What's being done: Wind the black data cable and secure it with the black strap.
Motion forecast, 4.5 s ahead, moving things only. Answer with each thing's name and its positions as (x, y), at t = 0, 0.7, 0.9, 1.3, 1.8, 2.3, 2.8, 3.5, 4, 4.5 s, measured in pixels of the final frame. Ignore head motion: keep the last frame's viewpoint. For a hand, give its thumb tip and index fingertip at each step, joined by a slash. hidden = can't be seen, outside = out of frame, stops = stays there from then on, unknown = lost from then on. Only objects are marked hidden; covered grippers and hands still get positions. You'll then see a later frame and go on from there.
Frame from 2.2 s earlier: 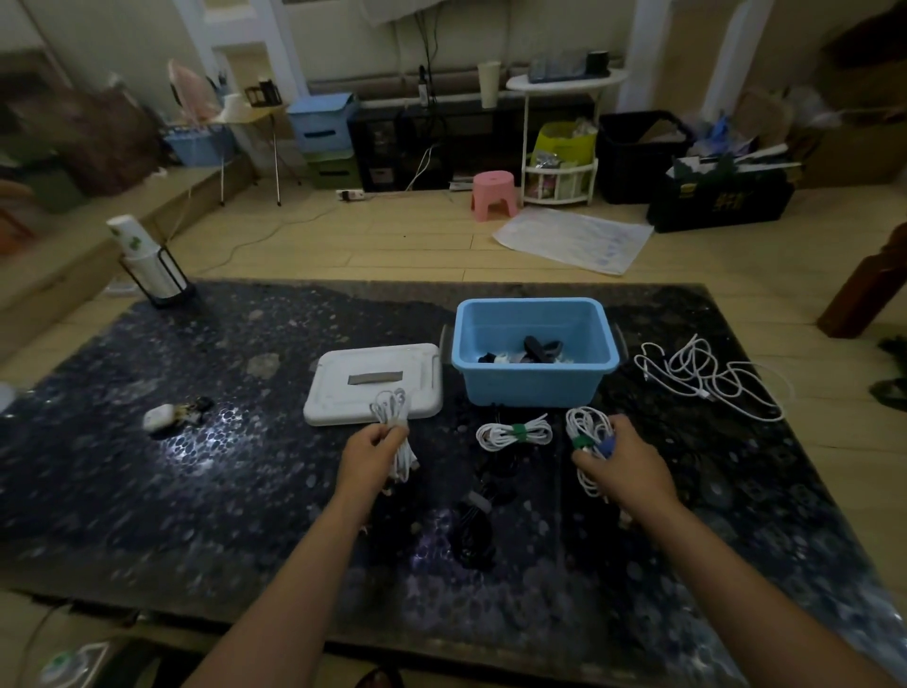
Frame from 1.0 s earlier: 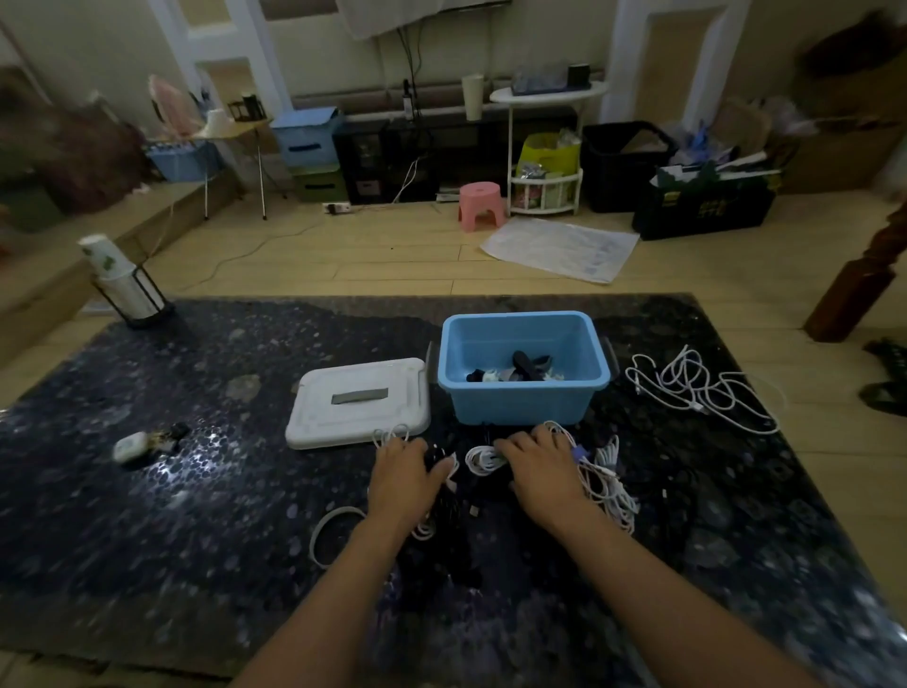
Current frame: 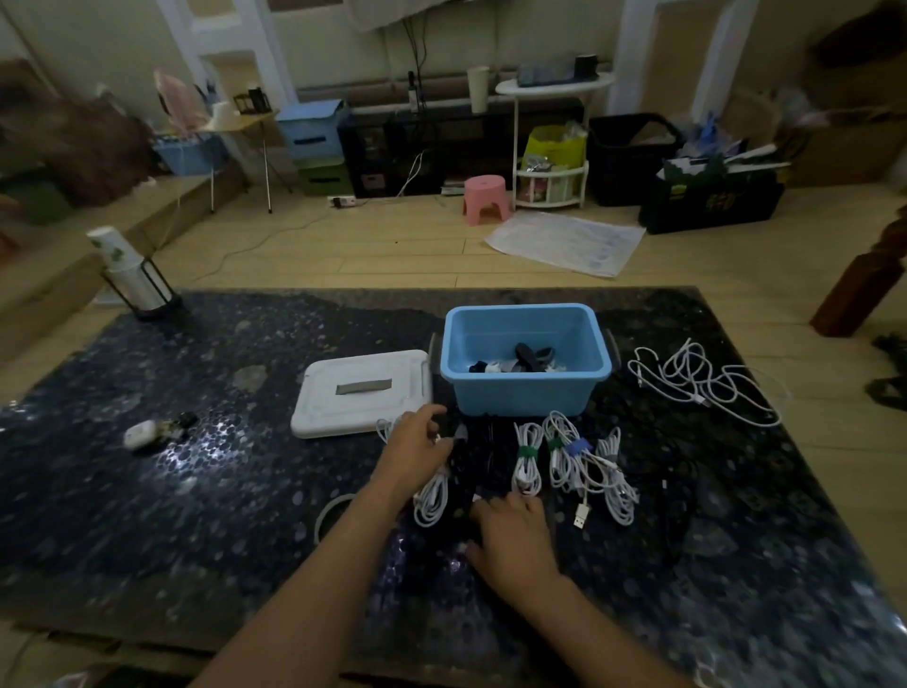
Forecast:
black data cable: (677, 496) (677, 496) (677, 496) (686, 480) (687, 470) (610, 405) (540, 449) (509, 492) (544, 461) (499, 474)
black strap: hidden (535, 495) (517, 496) (523, 470) (515, 474) hidden hidden hidden hidden hidden
left hand: (449, 442)/(444, 411) (525, 502)/(545, 502) (510, 496)/(529, 501) (515, 468)/(527, 471) (500, 469)/(532, 473) (535, 470)/(564, 488) (502, 459)/(510, 491) (470, 461)/(472, 453) (532, 488)/(545, 511) (451, 520)/(456, 507)
right hand: (463, 538)/(475, 517) (531, 486)/(566, 528) (577, 485)/(584, 524) (676, 444)/(687, 444) (686, 418)/(688, 429) (651, 350)/(635, 351) (562, 441)/(562, 401) (594, 505)/(597, 509) (547, 429)/(543, 438) (542, 430)/(528, 423)

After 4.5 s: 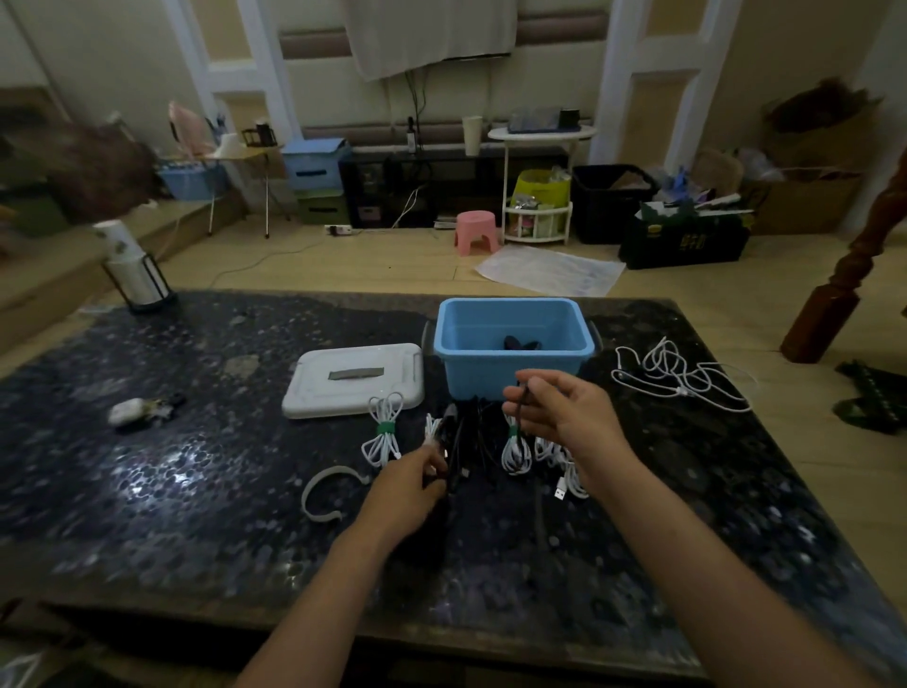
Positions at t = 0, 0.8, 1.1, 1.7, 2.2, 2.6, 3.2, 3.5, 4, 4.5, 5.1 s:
black data cable: (489, 433) (464, 400) (441, 387) (396, 396) (459, 408) (482, 416) (490, 420) (482, 411) (457, 404) (470, 407) (479, 413)
left hand: (441, 483)/(446, 471) (449, 378)/(491, 399) (452, 378)/(487, 385) (368, 340)/(388, 373) (479, 406)/(463, 417) (494, 399)/(497, 440) (498, 385)/(496, 432) (474, 386)/(503, 418) (448, 364)/(462, 395) (470, 380)/(489, 411) (487, 390)/(492, 432)
right hand: (531, 380)/(518, 376) (495, 386)/(502, 395) (458, 399)/(464, 408) (503, 411)/(507, 428) (489, 411)/(498, 418) (498, 406)/(535, 417) (503, 393)/(506, 419) (476, 422)/(488, 445) (465, 454)/(479, 475) (520, 398)/(528, 426) (527, 388)/(547, 421)

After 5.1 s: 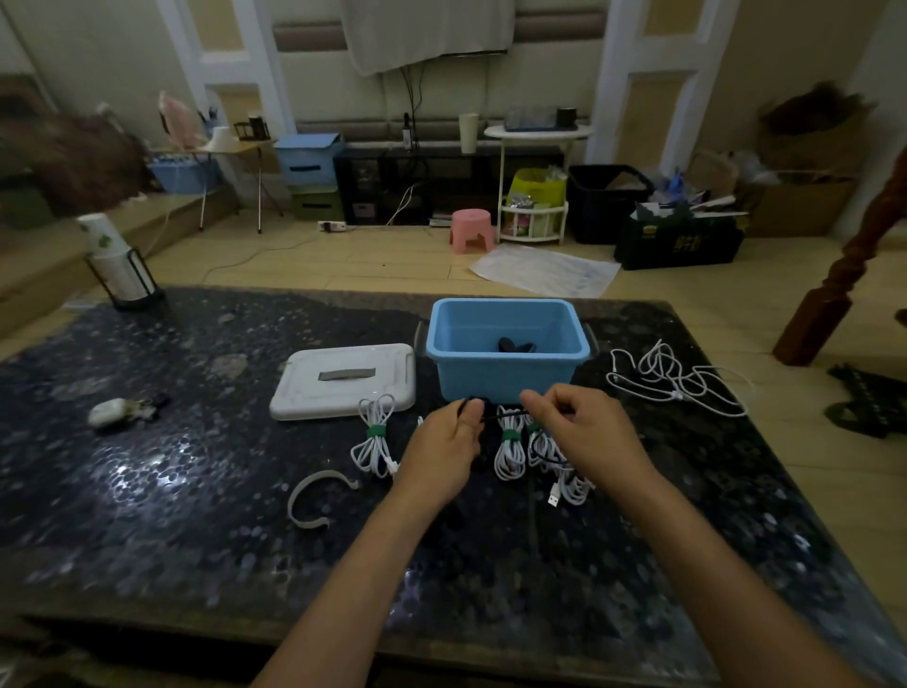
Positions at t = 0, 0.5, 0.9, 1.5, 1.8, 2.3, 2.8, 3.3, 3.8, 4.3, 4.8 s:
black data cable: (472, 418) (475, 412) (471, 415) (459, 412) (457, 414) (488, 432) (480, 417) (470, 423) (447, 409) (470, 423) (487, 431)
left hand: (480, 395)/(485, 437) (462, 373)/(466, 426) (461, 376)/(484, 422) (441, 367)/(467, 407) (443, 375)/(472, 413) (489, 404)/(499, 446) (470, 386)/(470, 436) (461, 389)/(492, 423) (436, 375)/(463, 403) (468, 391)/(490, 428) (489, 411)/(488, 454)
right hand: (522, 392)/(542, 427) (506, 410)/(506, 431) (472, 434)/(481, 458) (469, 473)/(497, 497) (522, 413)/(533, 444) (520, 407)/(533, 432) (520, 398)/(515, 419) (476, 428)/(477, 452) (446, 489)/(454, 501) (523, 426)/(535, 445) (517, 414)/(536, 434)

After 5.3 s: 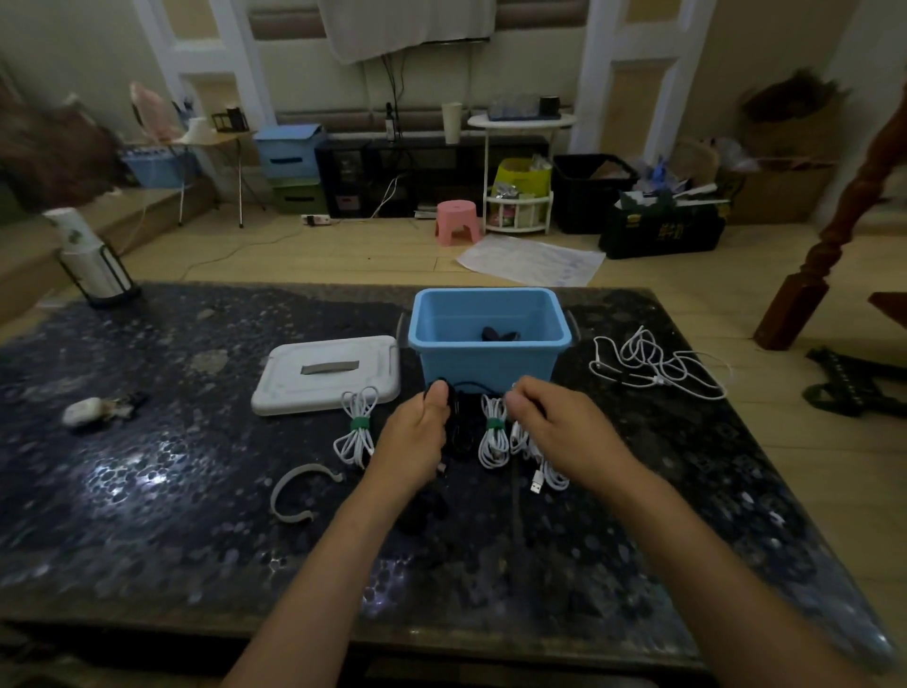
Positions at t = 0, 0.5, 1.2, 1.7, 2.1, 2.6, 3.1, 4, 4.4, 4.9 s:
black data cable: (453, 407) (460, 435) (447, 404) (471, 434) (460, 426) (459, 411) (463, 415) (439, 407) (477, 422) (479, 445)
left hand: (447, 372)/(449, 425) (461, 382)/(476, 407) (433, 360)/(459, 405) (471, 394)/(489, 447) (450, 383)/(453, 444) (443, 372)/(447, 420) (459, 370)/(449, 427) (427, 364)/(448, 407) (476, 404)/(481, 438) (472, 428)/(465, 454)
right hand: (507, 397)/(517, 421) (452, 431)/(442, 436) (440, 473)/(468, 490) (502, 393)/(519, 421) (503, 392)/(504, 418) (499, 371)/(487, 399) (480, 396)/(475, 423) (441, 463)/(462, 481) (482, 435)/(492, 418) (476, 427)/(464, 441)

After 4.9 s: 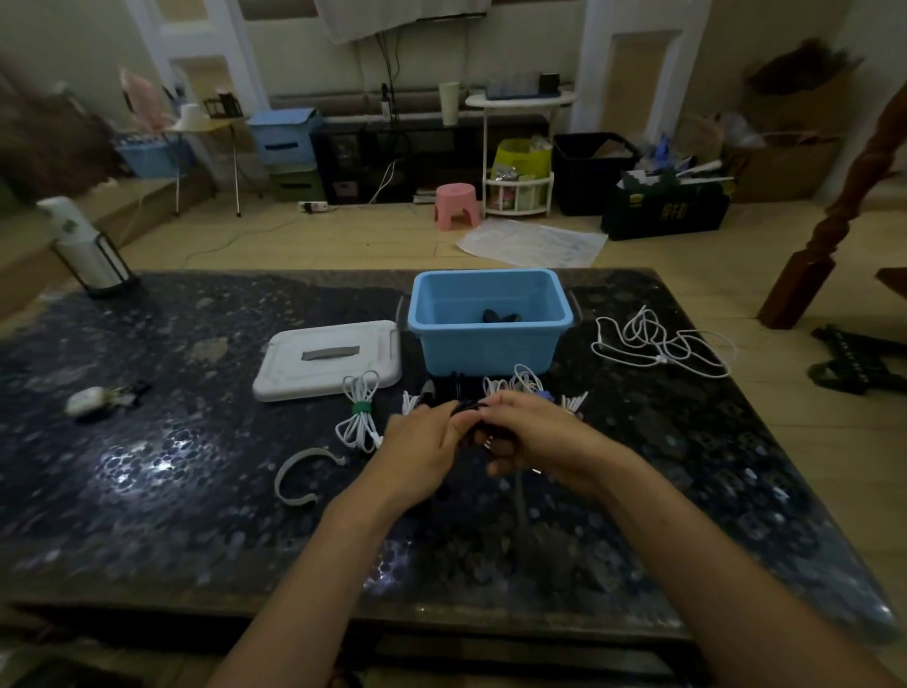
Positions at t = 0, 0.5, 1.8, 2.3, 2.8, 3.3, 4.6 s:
black data cable: (479, 426) (438, 447) (338, 405) (413, 374) (476, 383) (483, 390) (477, 385)
black strap: hidden hidden (435, 466) (484, 417) (510, 422) (508, 420) (501, 410)
left hand: (472, 408)/(466, 435) (453, 456)/(450, 453) (340, 405)/(338, 435) (415, 378)/(415, 399) (480, 383)/(492, 402) (492, 392)/(491, 413) (483, 386)/(487, 404)
right hand: (476, 408)/(464, 422) (462, 456)/(466, 445) (424, 464)/(432, 466) (491, 415)/(482, 411) (524, 424)/(506, 398) (529, 425)/(513, 411) (517, 422)/(500, 409)

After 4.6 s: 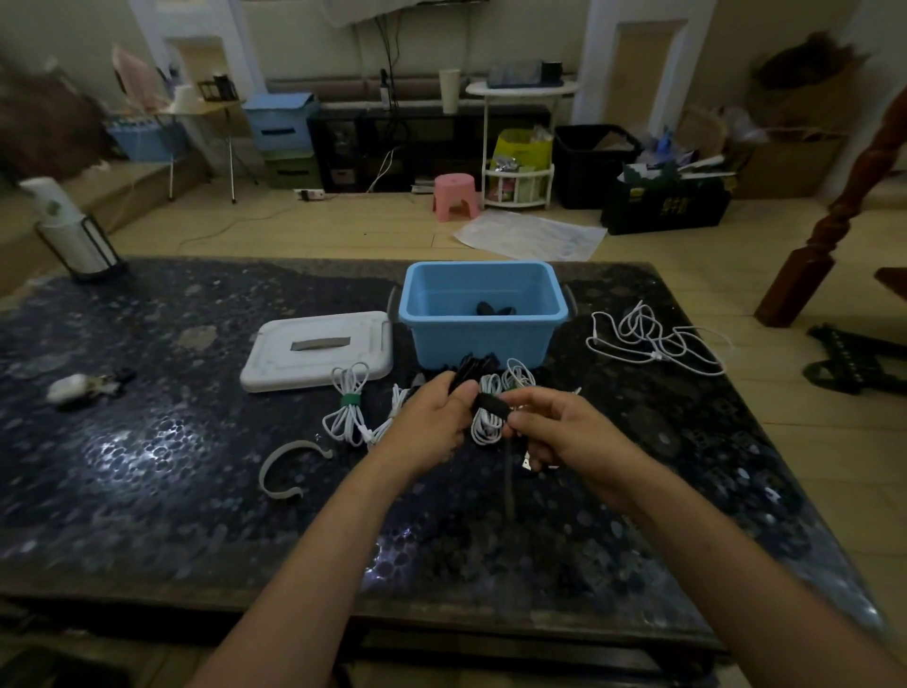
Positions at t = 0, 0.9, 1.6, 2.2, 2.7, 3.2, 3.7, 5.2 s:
black data cable: (468, 379) (473, 379) (480, 378) (492, 395) (486, 404) (491, 413) (495, 417) (494, 429)
black strap: (492, 406) (491, 407) (493, 401) (491, 412) (502, 430) (505, 387) (505, 390) (515, 404)
left hand: (473, 381)/(477, 399) (478, 382)/(483, 398) (486, 375)/(498, 375) (475, 376)/(483, 355) (471, 394)/(466, 329) (501, 424)/(488, 404) (506, 439)/(491, 403) (509, 456)/(489, 416)
right hand: (508, 417)/(491, 404) (503, 419)/(493, 408) (503, 400)/(495, 403) (490, 408)/(479, 410) (502, 418)/(478, 413) (492, 404)/(507, 415) (499, 414)/(505, 413) (500, 425)/(521, 435)

